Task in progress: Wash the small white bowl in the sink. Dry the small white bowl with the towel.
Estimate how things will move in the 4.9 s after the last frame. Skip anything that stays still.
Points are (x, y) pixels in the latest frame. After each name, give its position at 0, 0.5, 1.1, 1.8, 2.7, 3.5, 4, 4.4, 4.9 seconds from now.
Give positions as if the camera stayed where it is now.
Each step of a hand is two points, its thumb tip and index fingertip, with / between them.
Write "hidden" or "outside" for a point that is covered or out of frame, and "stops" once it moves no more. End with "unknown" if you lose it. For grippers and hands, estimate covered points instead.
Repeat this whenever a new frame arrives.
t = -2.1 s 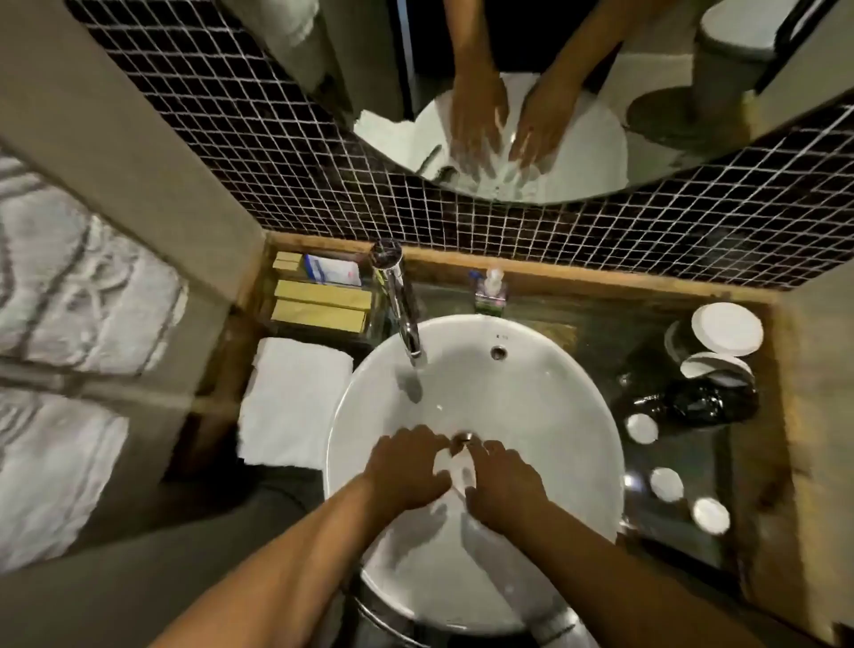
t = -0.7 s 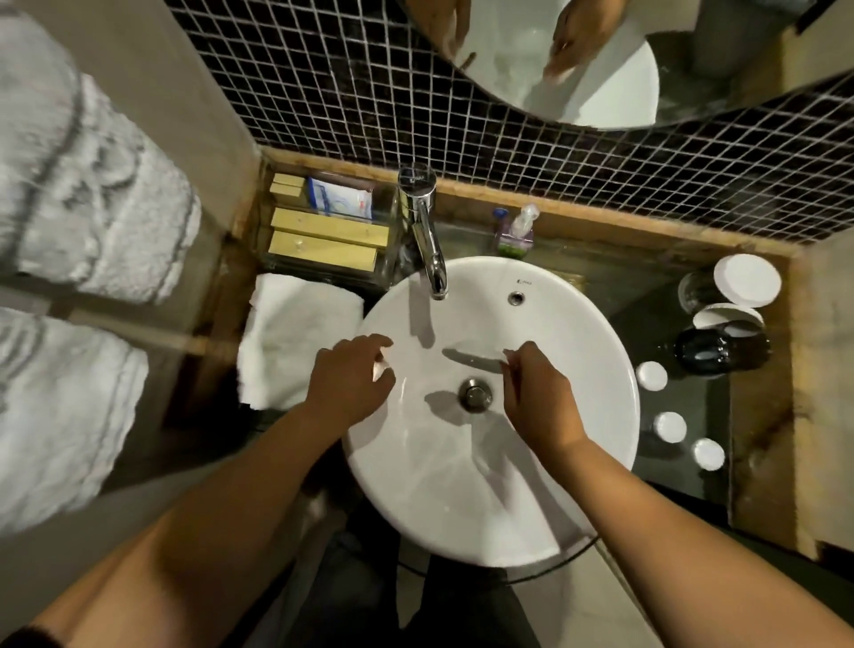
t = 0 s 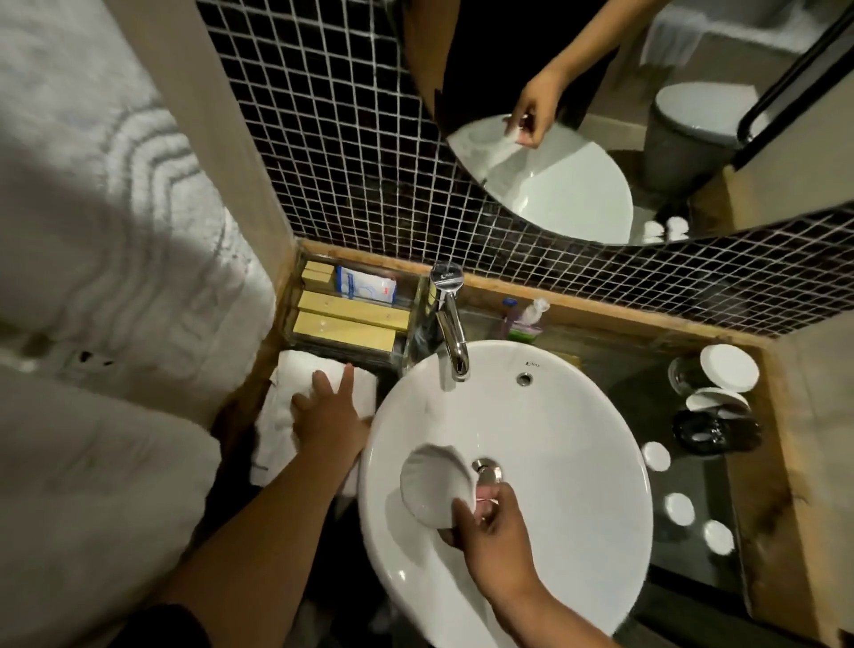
small white shell-shaped bowl: (438, 486) (448, 457) (454, 473) (478, 484) (481, 342) (563, 269) (627, 304) (606, 317) (539, 357)
small white hand towel: (310, 414) (336, 394) (406, 446) (444, 448) (419, 335) (481, 296) (508, 340) (507, 345) (424, 375)
left hand: (382, 410)/(347, 364) (328, 413)/(313, 368) (421, 564)/(451, 480) (445, 493)/(462, 429) (466, 382)/(474, 315) (528, 327)/(586, 256) (564, 270)/(613, 204) (544, 282)/(605, 218) (515, 305)/(548, 256)
right hand: (459, 506)/(470, 495) (453, 488)/(461, 482) (459, 425)/(420, 444) (496, 434)/(472, 454) (500, 318)/(454, 326) (583, 272)/(565, 246) (659, 292)/(639, 278) (604, 290)/(588, 286) (559, 322)/(580, 318)

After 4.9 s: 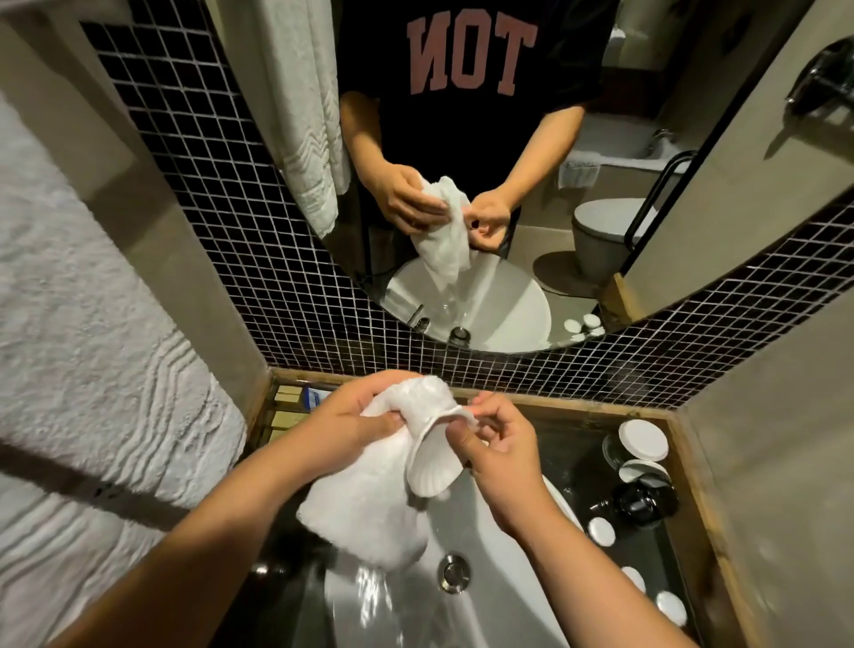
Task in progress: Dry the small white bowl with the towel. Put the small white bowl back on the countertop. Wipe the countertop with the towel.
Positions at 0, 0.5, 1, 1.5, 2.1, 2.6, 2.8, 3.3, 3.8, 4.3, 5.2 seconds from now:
small white shell-shaped bowl: (438, 454) (434, 469) (405, 516) (414, 518) (522, 485) (538, 455) (545, 445) (550, 467) (548, 474) (552, 460) (550, 458)
small white hand towel: (374, 478) (264, 499) (296, 504) (269, 557) (264, 528) stops
left hand: (407, 421)/(429, 384) (326, 514)/(324, 458) (307, 570)/(294, 509) (357, 537)/(338, 502) (524, 525)/(542, 443) (560, 488)/(557, 422) (568, 471)/(559, 417) (570, 479)/(565, 439) (561, 476)/(560, 444) (573, 481)/(555, 424) (603, 547)/(609, 532)
right hand: (448, 427)/(463, 422) (443, 448)/(456, 462) (410, 496)/(423, 506) (426, 501)/(435, 509) (559, 489)/(551, 439) (553, 483)/(558, 416) (552, 468)/(563, 417) (573, 477)/(567, 439) (566, 483)/(565, 446) (573, 482)/(579, 438) (624, 590)/(631, 566)

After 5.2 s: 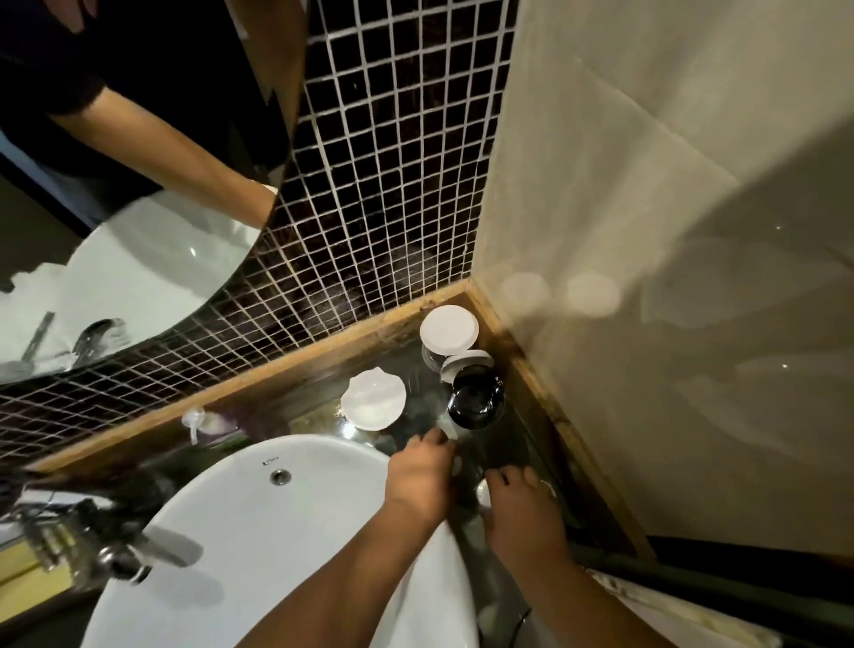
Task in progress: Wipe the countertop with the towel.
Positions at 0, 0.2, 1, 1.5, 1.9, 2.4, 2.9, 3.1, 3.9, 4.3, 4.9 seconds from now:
small round white soap: (454, 464) (436, 451) (368, 403) hidden hidden hidden hidden hidden hidden hidden hidden
small round white soap: (484, 494) (477, 493) (395, 449) (367, 403) (360, 404) (371, 403) (371, 403) (371, 403) hidden hidden hidden
small round white soap: (538, 494) (538, 494) (538, 494) (538, 494) (538, 494) (538, 494) (475, 462) (451, 450) (357, 402) (359, 405) (367, 402)
left hand: (450, 478)/(454, 453) (460, 477)/(455, 441) (376, 416)/(374, 389) (354, 420)/(350, 392) (350, 421)/(349, 398) (380, 414)/(357, 380) (381, 410)/(361, 384) (385, 412)/(359, 376) (335, 421)/(334, 410) (343, 421)/(340, 402) (355, 415)/(358, 401)
right hand: (485, 512)/(486, 477) (480, 529)/(479, 493) (383, 455)/(385, 427) (358, 408)/(364, 395) (360, 409)/(361, 392) (442, 480)/(435, 439) (522, 528)/(524, 453) (503, 529)/(497, 454) (368, 418)/(352, 368) (353, 410)/(357, 376) (367, 428)/(362, 389)

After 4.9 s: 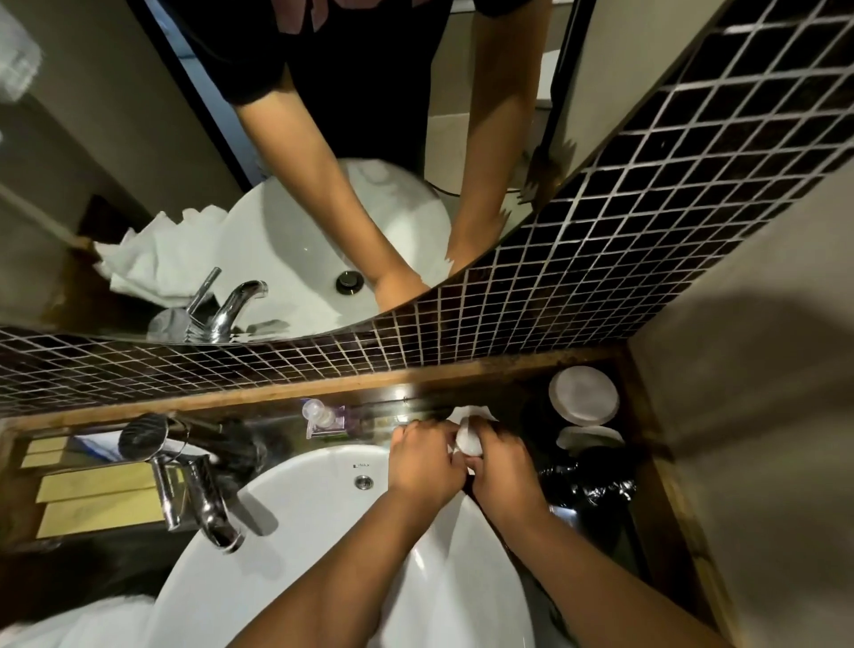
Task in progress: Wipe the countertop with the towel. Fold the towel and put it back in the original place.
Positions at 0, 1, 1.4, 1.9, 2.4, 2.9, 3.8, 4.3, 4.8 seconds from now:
small white hand towel: (87, 625) (87, 625) (87, 625) (87, 625) (87, 625) (87, 625) outside outside outside
left hand: (457, 452)/(461, 435) (467, 464)/(456, 413) (465, 458)/(456, 415) (470, 461)/(462, 421) (459, 477)/(447, 416) outside outside outside unknown
right hand: (464, 468)/(467, 424) (468, 468)/(477, 411) (476, 467)/(476, 416) (481, 454)/(476, 424) (487, 468)/(465, 420) outside outside outside unknown

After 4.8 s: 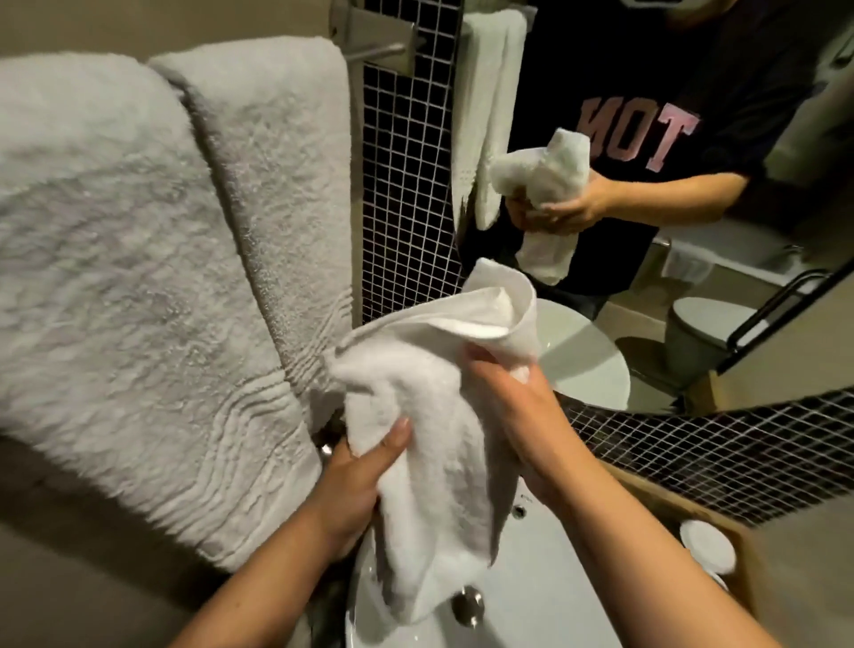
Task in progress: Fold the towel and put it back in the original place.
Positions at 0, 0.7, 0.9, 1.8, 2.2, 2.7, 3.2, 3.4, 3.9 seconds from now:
small white hand towel: (438, 434) (427, 504) (418, 508) (334, 509) (334, 509) (327, 509) (323, 513) (329, 507) (333, 496)
left hand: (421, 428)/(429, 413) (402, 473)/(358, 390) (391, 533)/(395, 456) (313, 530)/(296, 515) (337, 556)/(329, 519) (345, 557)/(334, 511) (343, 545)/(337, 496) (343, 545)/(335, 490) (348, 533)/(342, 497)
right hand: (460, 365)/(460, 334) (453, 492)/(464, 434) (451, 536)/(456, 471) (361, 492)/(344, 475) (352, 518)/(349, 476) (352, 478)/(363, 471) (335, 498)/(339, 462) (326, 523)/(333, 475) (352, 520)/(353, 492)

